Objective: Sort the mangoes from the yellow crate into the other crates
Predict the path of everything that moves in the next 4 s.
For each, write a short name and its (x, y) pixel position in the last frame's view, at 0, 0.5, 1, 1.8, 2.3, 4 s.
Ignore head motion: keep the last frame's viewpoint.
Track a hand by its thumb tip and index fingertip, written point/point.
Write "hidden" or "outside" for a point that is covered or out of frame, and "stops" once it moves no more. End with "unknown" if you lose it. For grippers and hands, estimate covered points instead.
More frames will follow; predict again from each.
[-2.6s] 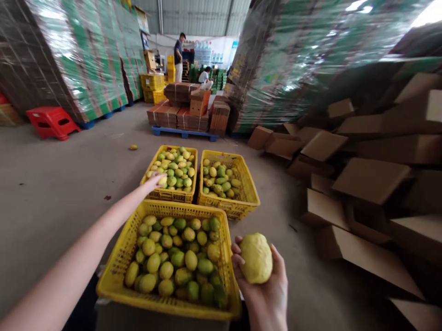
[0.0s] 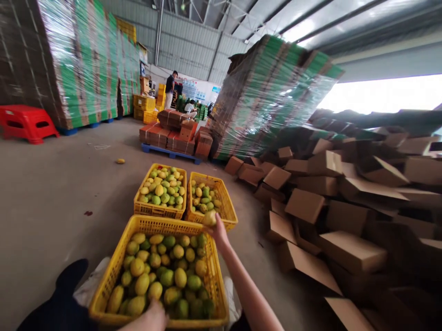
right hand: (210, 216)/(209, 220) (192, 255)/(194, 259) (193, 247)/(187, 253) (200, 256)/(195, 261) (196, 257)/(194, 265) (194, 258)/(192, 256)

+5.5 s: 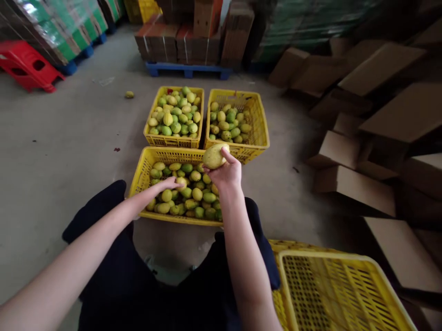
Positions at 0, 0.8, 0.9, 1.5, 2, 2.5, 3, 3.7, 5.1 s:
large speckled yellow mango: (215, 156) (187, 173) (192, 171) (182, 179) (181, 176) (188, 175) (179, 183) (190, 178) (190, 167)
round yellow mango: hidden (171, 162) (172, 161) (161, 169) (163, 169) (161, 173) (162, 168) (159, 167) (162, 163)
right hand: (220, 148)/(219, 149) (183, 174)/(192, 161) (182, 175)/(194, 160) (184, 176)/(188, 168) (180, 168)/(184, 167) (194, 163)/(186, 167) (180, 168)/(179, 171) (194, 163)/(186, 166) (178, 175)/(202, 154)

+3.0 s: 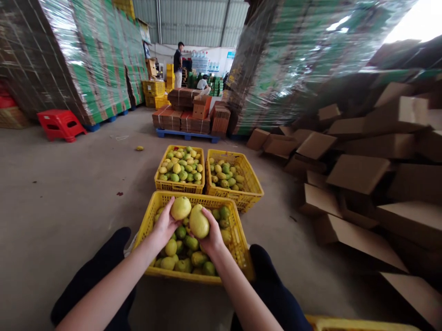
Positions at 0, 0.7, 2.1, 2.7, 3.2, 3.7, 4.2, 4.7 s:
large speckled yellow mango: (199, 222) (208, 218) (210, 205) (210, 204) (204, 210) (210, 215) (216, 219) (213, 218)
round yellow mango: (181, 208) (181, 206) (186, 201) (189, 203) (184, 202) (186, 204) (187, 210) (184, 217)
left hand: (175, 196)/(180, 200) (173, 194)/(185, 199) (192, 208)/(181, 192) (192, 215)/(185, 193) (195, 210)/(185, 197) (191, 204)/(187, 202) (183, 199)/(198, 203) (182, 201)/(187, 201)
right hand: (201, 206)/(198, 211) (211, 203)/(205, 205) (201, 212)/(219, 195) (201, 215)/(216, 196) (196, 224)/(207, 198) unknown

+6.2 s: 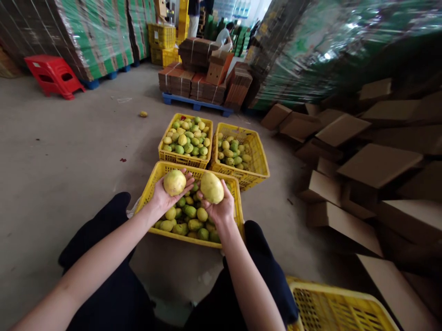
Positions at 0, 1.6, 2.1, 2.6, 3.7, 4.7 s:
large speckled yellow mango: (211, 188) (212, 186) (214, 197) (212, 195) (220, 197) (256, 222)
round yellow mango: (174, 182) (192, 179) (192, 188) (190, 188) (186, 182) (202, 174)
left hand: (172, 176)/(183, 169) (187, 173)/(192, 167) (190, 175)/(193, 171) (189, 175)/(191, 171) (183, 174)/(190, 164) (202, 171)/(202, 169)
right hand: (218, 179)/(206, 177) (222, 180)/(219, 175) (223, 183)/(218, 182) (223, 183)/(214, 183) (229, 188)/(225, 184) (263, 215)/(258, 205)

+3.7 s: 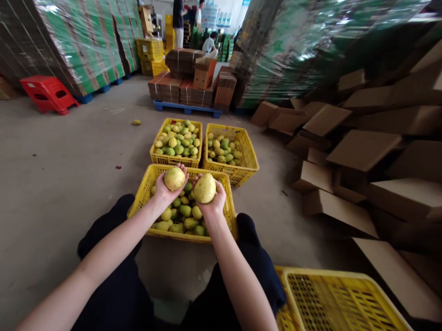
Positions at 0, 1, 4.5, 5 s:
large speckled yellow mango: (204, 188) (241, 209) hidden hidden
round yellow mango: (174, 178) (191, 172) hidden hidden
left hand: (170, 171)/(176, 162) (191, 169)/(191, 167) (164, 204)/(164, 202) (167, 199)/(168, 197)
right hand: (212, 180)/(209, 176) (247, 202)/(242, 194) (196, 195)/(200, 195) (195, 206)/(200, 206)

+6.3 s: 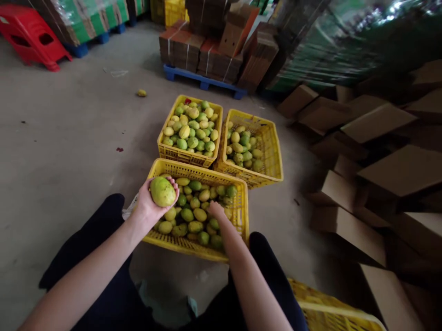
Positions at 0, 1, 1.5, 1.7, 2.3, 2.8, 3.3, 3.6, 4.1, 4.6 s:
green mango: (162, 191) (158, 200) (172, 232) (176, 221) (180, 222) (178, 221) (183, 201) (179, 205) (179, 221) (182, 220)
yellow-green mango: hidden hidden (215, 217) (214, 218) (214, 224) (205, 224) (219, 221) (226, 227) (224, 227) (210, 212)
left hand: (157, 179)/(167, 175) (159, 181)/(163, 188) (177, 208)/(180, 219) (173, 200)/(181, 205) (183, 200)/(190, 210) (180, 198)/(188, 201) (177, 187)/(192, 190) (174, 183)/(187, 190) (186, 195)/(188, 208) (186, 201)/(198, 187)

